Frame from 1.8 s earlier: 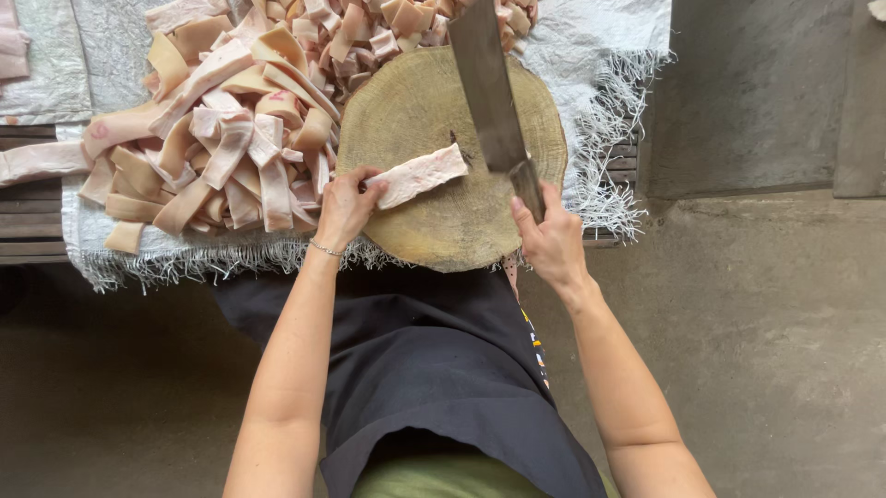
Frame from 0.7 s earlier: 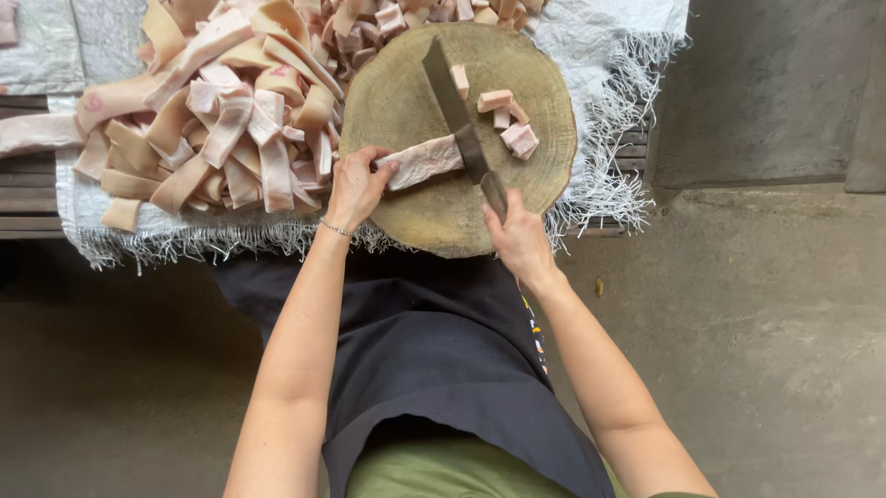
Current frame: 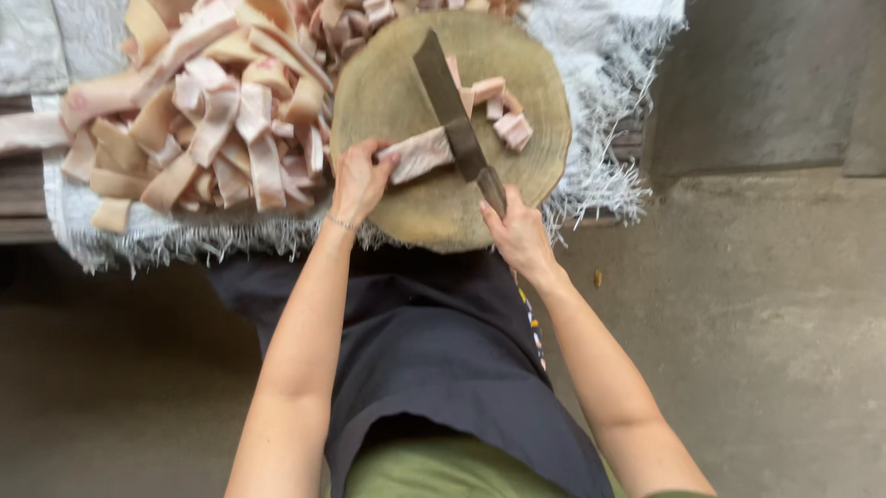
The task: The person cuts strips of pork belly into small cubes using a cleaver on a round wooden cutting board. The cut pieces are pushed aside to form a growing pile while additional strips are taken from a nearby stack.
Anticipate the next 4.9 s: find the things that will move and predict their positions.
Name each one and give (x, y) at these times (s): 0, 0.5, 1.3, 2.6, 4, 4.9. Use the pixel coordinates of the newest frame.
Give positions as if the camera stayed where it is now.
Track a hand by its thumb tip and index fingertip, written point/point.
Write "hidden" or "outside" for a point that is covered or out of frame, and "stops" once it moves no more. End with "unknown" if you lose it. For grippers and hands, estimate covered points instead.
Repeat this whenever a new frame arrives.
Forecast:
cleaver: (454, 118) (449, 114) (454, 124) (505, 78) (494, 113) (492, 111)
wide pork belly strip: (419, 154) (430, 153) (432, 149) (442, 143) hidden hidden
pile of pork cubes: (501, 111) (501, 111) (501, 111) hidden (520, 101) (522, 105)
left hand: (394, 154)/(387, 145) (411, 149)/(406, 141) (420, 143)/(412, 139) (443, 167)/(423, 124) (266, 136)/(230, 97) (278, 127)/(271, 116)
right hand: (483, 214)/(496, 205) (480, 201)/(499, 187) (481, 208)/(497, 196) (511, 188)/(526, 177) (513, 195)/(528, 185) (511, 195)/(529, 187)

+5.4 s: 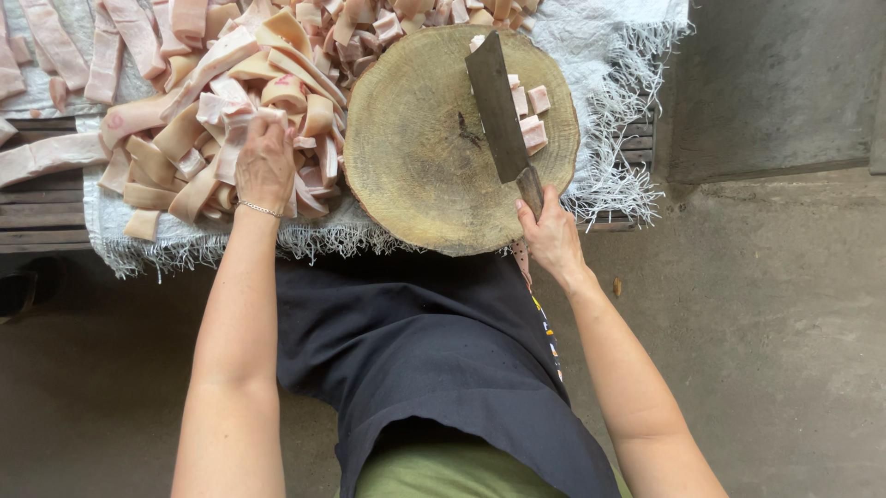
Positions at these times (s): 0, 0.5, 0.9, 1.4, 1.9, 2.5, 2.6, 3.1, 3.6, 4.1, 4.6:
cleaver: (501, 119) (502, 120) (503, 120) (500, 118) (505, 99) (513, 93) (524, 86) (517, 88) (487, 104) (463, 135) (452, 145)
pale pork belly strip: (271, 119) (223, 100) (444, 117) (454, 151) (438, 169) (433, 169) (432, 169) (438, 164) (442, 164) (445, 169) (451, 169)
left hand: (292, 135)/(280, 121) (236, 117)/(228, 112) (412, 164)/(419, 158) (442, 189)/(426, 178) (400, 178)/(394, 173) (405, 176)/(400, 170) (407, 176)/(402, 170) (419, 168)/(415, 161) (424, 167)/(421, 156) (431, 162)/(427, 155) (433, 157)/(428, 151)
right hand: (519, 200)/(536, 193) (521, 202)/(537, 195) (521, 202)/(538, 192) (517, 201)/(535, 192) (524, 199)/(537, 186) (525, 194)/(537, 191) (513, 200)/(528, 196) (527, 189)/(539, 181) (513, 200)/(527, 193) (496, 211)/(511, 205) (477, 219)/(497, 208)

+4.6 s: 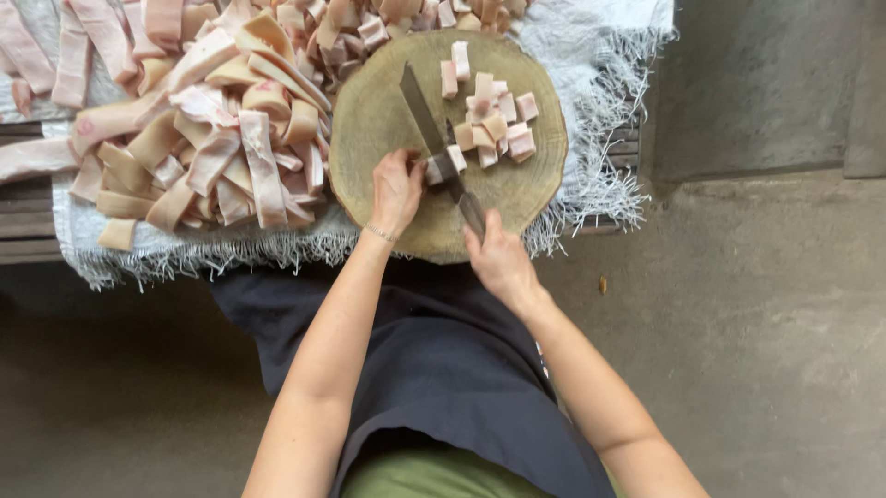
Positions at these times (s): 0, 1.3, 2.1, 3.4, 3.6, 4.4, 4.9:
cleaver: (439, 142) (487, 117) (452, 127) (450, 128) (482, 108) (470, 118) (437, 141)
long pink pork belly strip: (262, 169) (427, 139) (412, 165) (420, 161) (421, 169) (432, 167) (435, 171)
pile of pork cubes: (494, 119) (517, 109) (504, 113) stops
left hand: (420, 154)/(415, 148) (402, 178)/(395, 134) (380, 166)/(377, 158) (401, 169)/(400, 159) (405, 172)/(404, 161) (415, 168)/(414, 158) (420, 170)/(412, 160)
right hand: (466, 218)/(486, 206) (512, 200)/(528, 192) (479, 208)/(499, 196) (487, 210)/(503, 207) (507, 198)/(518, 196) (498, 206)/(510, 205) (470, 216)/(488, 208)

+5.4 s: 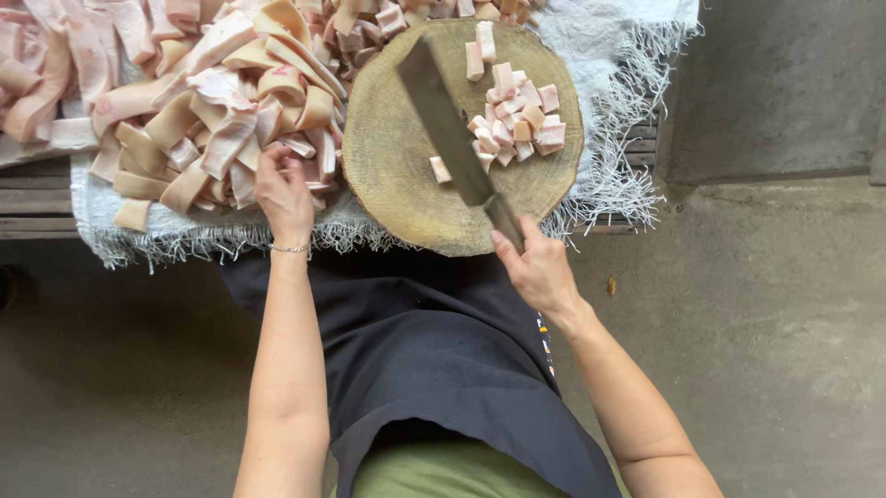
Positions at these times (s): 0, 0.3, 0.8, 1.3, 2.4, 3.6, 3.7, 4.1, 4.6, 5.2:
cleaver: (451, 133) (472, 154) (503, 131) (497, 134) (463, 131) (446, 143) (451, 138) (496, 92) (465, 131) (448, 135)
curved pork belly strip: hidden hidden (297, 127) (453, 168) (421, 174) (424, 172) (421, 173) (442, 158) (433, 162) (444, 165)
pile of pork cubes: (516, 116) (516, 116) (534, 113) (518, 121) stops
left hand: (293, 157)/(285, 147) (335, 168)/(317, 128) (273, 139)/(282, 130) (415, 187)/(413, 168) (387, 181)/(381, 172) (405, 175)/(401, 166) (404, 176)/(401, 167) (424, 163)/(418, 151) (418, 161)/(414, 154) (432, 166)/(420, 151)
right hand: (495, 235)/(508, 219) (509, 237)/(520, 223) (522, 212)/(533, 213) (514, 213)/(530, 207) (488, 211)/(506, 197) (472, 218)/(491, 206) (481, 216)/(501, 212) (515, 190)/(529, 182) (496, 214)/(511, 209) (477, 213)/(497, 210)

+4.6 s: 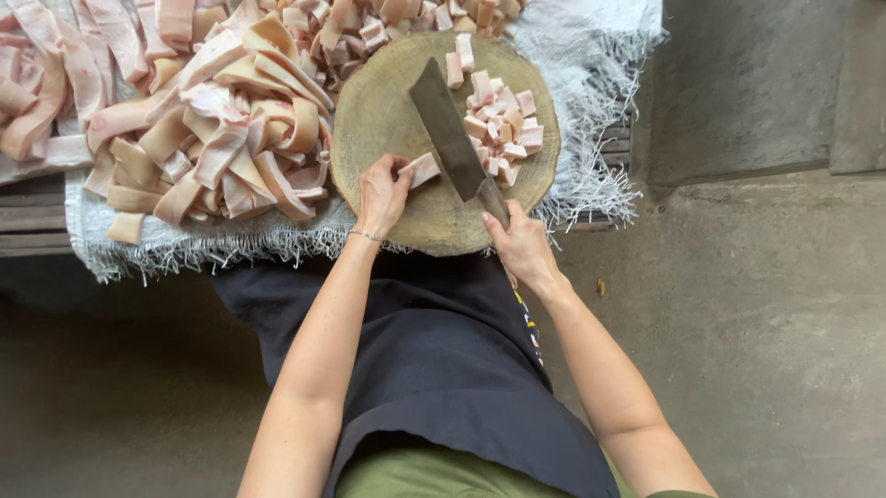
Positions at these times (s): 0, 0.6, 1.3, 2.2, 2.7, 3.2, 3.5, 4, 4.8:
cleaver: (453, 138) (436, 143) (463, 189) (469, 132) (475, 111) (454, 135) (490, 91) (500, 85) (434, 146)
straight pork belly strip: hidden hidden (304, 175) (421, 162) (427, 166) (420, 172) (428, 170) stops
left hand: (408, 169)/(403, 162) (421, 173)/(409, 159) (333, 194)/(317, 175) (376, 164)/(374, 147) (400, 176)/(393, 171) (397, 175)/(393, 172) (407, 176)/(402, 172) (413, 172)/(410, 168) (418, 169)/(410, 162)
right hand: (485, 217)/(500, 213) (466, 217)/(485, 213) (510, 250)/(522, 238) (498, 212)/(516, 209) (506, 203)/(518, 196) (486, 212)/(501, 206) (491, 203)/(507, 192) (505, 191)/(518, 187) (465, 223)/(484, 208)

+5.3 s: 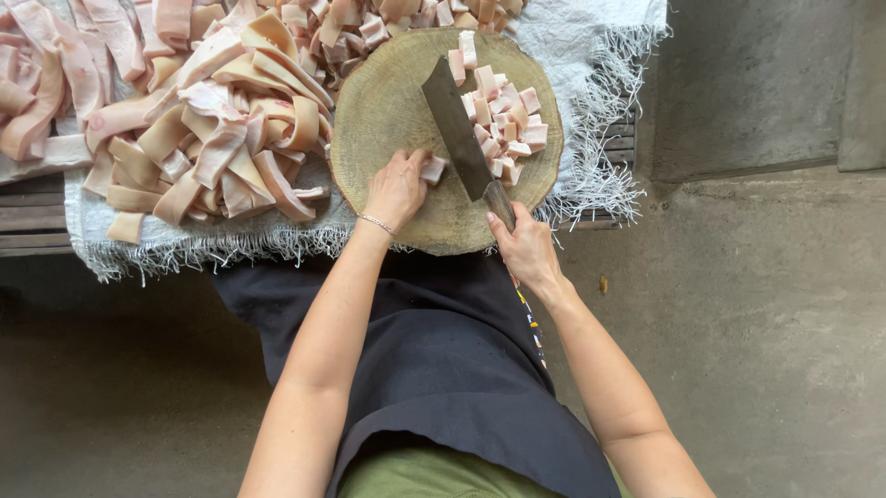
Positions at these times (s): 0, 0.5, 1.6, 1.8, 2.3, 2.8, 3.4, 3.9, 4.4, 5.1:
cleaver: (461, 138) (444, 143) (482, 142) (476, 140) (474, 135) (509, 92) (485, 89) (480, 90) (462, 96) (455, 96)
tan-skinned pork belly strip: (305, 123) (305, 123) (283, 108) (376, 108) (436, 171) (422, 164) (417, 167) (415, 168) (418, 167) (440, 158)
left hand: (423, 177)/(426, 152) (437, 184)/(419, 143) (296, 105)/(294, 116) (398, 160)/(379, 127) (403, 169)/(393, 160) (390, 174)/(385, 172) (394, 172)/(390, 172) (401, 173)/(397, 168) (402, 170)/(400, 166) (396, 169)/(384, 146)
right hand: (489, 214)/(501, 209) (470, 222)/(489, 211) (511, 220)/(524, 211) (503, 218)/(520, 210) (502, 215)/(516, 204) (509, 201)/(526, 196) (491, 201)/(507, 189) (493, 202)/(506, 192) (491, 201)/(505, 188) (490, 210)/(503, 194)

